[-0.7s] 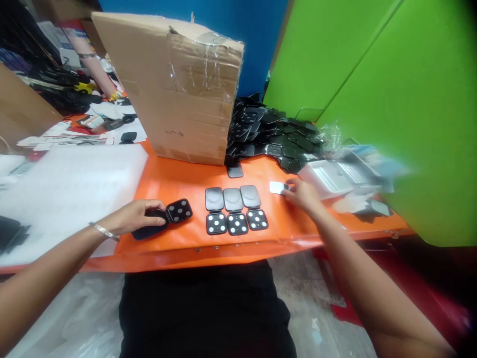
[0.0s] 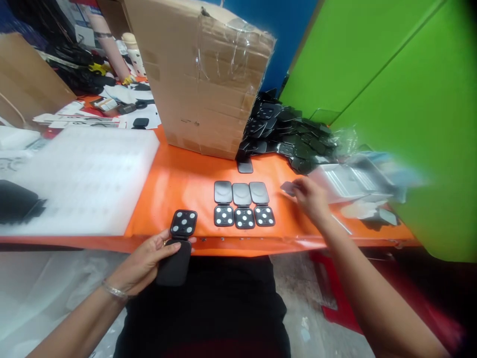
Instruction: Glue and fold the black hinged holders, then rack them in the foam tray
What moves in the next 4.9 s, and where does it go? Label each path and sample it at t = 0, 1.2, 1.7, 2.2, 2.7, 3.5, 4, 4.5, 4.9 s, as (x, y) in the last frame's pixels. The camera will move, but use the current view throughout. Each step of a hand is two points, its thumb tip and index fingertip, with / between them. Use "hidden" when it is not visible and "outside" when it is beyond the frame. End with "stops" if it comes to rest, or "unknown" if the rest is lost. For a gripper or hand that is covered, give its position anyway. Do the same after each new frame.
black hinged holder: (179, 244) (194, 268) (201, 301) (204, 304) (204, 305) (206, 295) (217, 289) (217, 283) (219, 287)
black square cover plate: (288, 188) (283, 220) (218, 285) (213, 285) (214, 286) (211, 276) (221, 271) (221, 268) (223, 272)
left hand: (184, 243)/(190, 232) (201, 263)/(203, 253) (211, 303)/(213, 291) (216, 305)/(214, 296) (215, 306)/(215, 295) (209, 277)/(214, 285) (227, 305)/(223, 276) (229, 292)/(224, 269) (227, 299)/(223, 278)
right hand: (294, 190)/(290, 185) (282, 219)/(281, 221) (218, 271)/(223, 279) (215, 272)/(220, 278) (215, 273)/(220, 280) (223, 278)/(219, 258) (213, 277)/(222, 275) (207, 273)/(221, 269) (214, 278)/(226, 277)

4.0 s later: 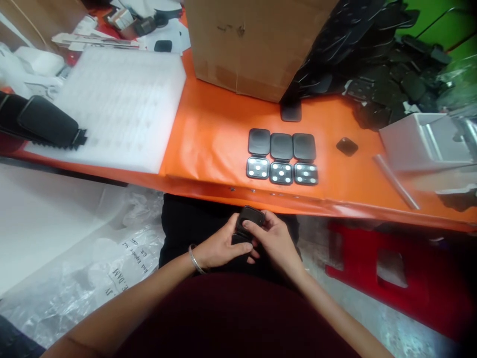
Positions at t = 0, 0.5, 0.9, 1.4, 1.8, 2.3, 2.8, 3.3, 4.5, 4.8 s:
black hinged holder: (245, 232) (246, 226) (247, 230) (239, 236) (238, 242) (230, 217) (214, 216) (219, 226) (222, 220) (218, 214)
black square cover plate: (252, 218) (252, 215) (253, 219) (247, 225) (244, 234) (248, 219) (217, 236) (221, 247) (224, 240) (222, 234)
left hand: (259, 245)/(253, 223) (260, 235)/(253, 217) (257, 240)/(252, 224) (251, 225)/(244, 239) (249, 239)/(244, 247) (216, 208)/(228, 204) (192, 183)/(229, 186) (202, 192)/(233, 202) (204, 182)/(237, 192) (197, 179)/(231, 185)
right hand: (245, 221)/(252, 221) (238, 217)/(250, 216) (244, 222)/(255, 224) (243, 213)/(246, 229) (241, 226)/(246, 240) (252, 212)/(248, 218) (223, 232)/(215, 236) (223, 249)/(227, 258) (223, 244)/(226, 253) (223, 225)/(222, 247)

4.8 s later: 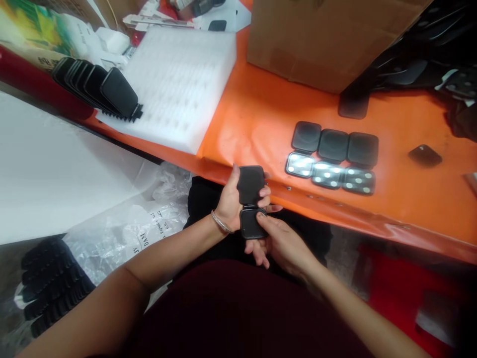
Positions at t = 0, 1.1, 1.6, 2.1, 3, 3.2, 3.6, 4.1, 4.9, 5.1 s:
black hinged holder: (252, 203) (246, 215) (248, 239) (251, 244) (268, 221) (259, 208) (243, 214) (243, 203) (244, 196) (245, 195)
black square cover plate: (253, 223) (267, 215) (262, 224) (265, 232) (282, 202) (269, 186) (257, 196) (261, 210) (262, 204) (262, 202)
left hand: (235, 164)/(270, 176) (238, 196)/(252, 200) (266, 243)/(270, 240) (270, 249)/(269, 246) (292, 222)/(287, 219) (281, 208)/(275, 200) (264, 218)/(263, 211) (220, 174)/(241, 174) (215, 162)/(231, 179) (222, 167)/(232, 181)
right hand: (256, 215)/(250, 236) (273, 210)/(271, 215) (276, 223)/(266, 213) (277, 230)/(264, 221) (335, 216)/(327, 211) (290, 211)/(280, 199) (263, 199)/(260, 175) (263, 202)/(268, 197) (257, 212)/(260, 187) (259, 212)/(260, 188)

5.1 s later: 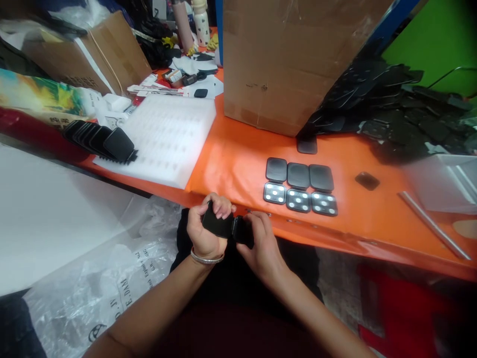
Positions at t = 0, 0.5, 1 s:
black hinged holder: (228, 226) (228, 223) (234, 216)
black square cover plate: (244, 231) (244, 229) (255, 220)
left hand: (206, 202)/(214, 214) (206, 203)/(212, 213) (216, 199)/(221, 205)
right hand: (245, 240)/(242, 217) (242, 239)/(245, 218) (255, 218)/(257, 222)

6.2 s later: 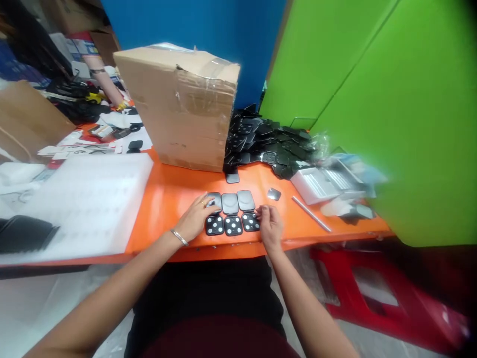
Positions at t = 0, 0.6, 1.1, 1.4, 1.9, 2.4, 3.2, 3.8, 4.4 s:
black hinged holder: (214, 214) (214, 215) (196, 218) (186, 230) (200, 246) (202, 249) (205, 249) (205, 242) (210, 236)
black square cover plate: (274, 195) (274, 192) (269, 193) (266, 194) (214, 227) (208, 233) (211, 231) (208, 222) (213, 224)
left hand: (208, 211)/(220, 210) (211, 206)/(222, 208) (193, 221)/(195, 216) (191, 225)/(193, 227) (203, 244)/(211, 233) (204, 246)/(213, 237) (207, 233)/(213, 236) (207, 234)/(210, 225) (215, 243)/(215, 228)
right hand: (264, 207)/(259, 208) (275, 196)/(278, 188) unknown

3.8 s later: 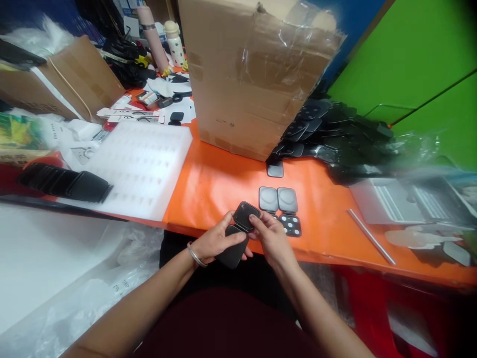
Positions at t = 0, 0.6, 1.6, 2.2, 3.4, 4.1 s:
black hinged holder: (238, 235) (246, 230) (235, 237) (75, 190) (97, 191) (97, 191)
left hand: (248, 231)/(247, 219) (254, 242)/(253, 223) (240, 242)/(242, 224) (56, 186)/(61, 180) (100, 153)/(103, 151) unknown
right hand: (249, 214)/(253, 221) (243, 219)/(255, 220) (250, 210)/(247, 211) (260, 221)/(259, 220) (259, 231)/(258, 228) (260, 229)/(256, 233)

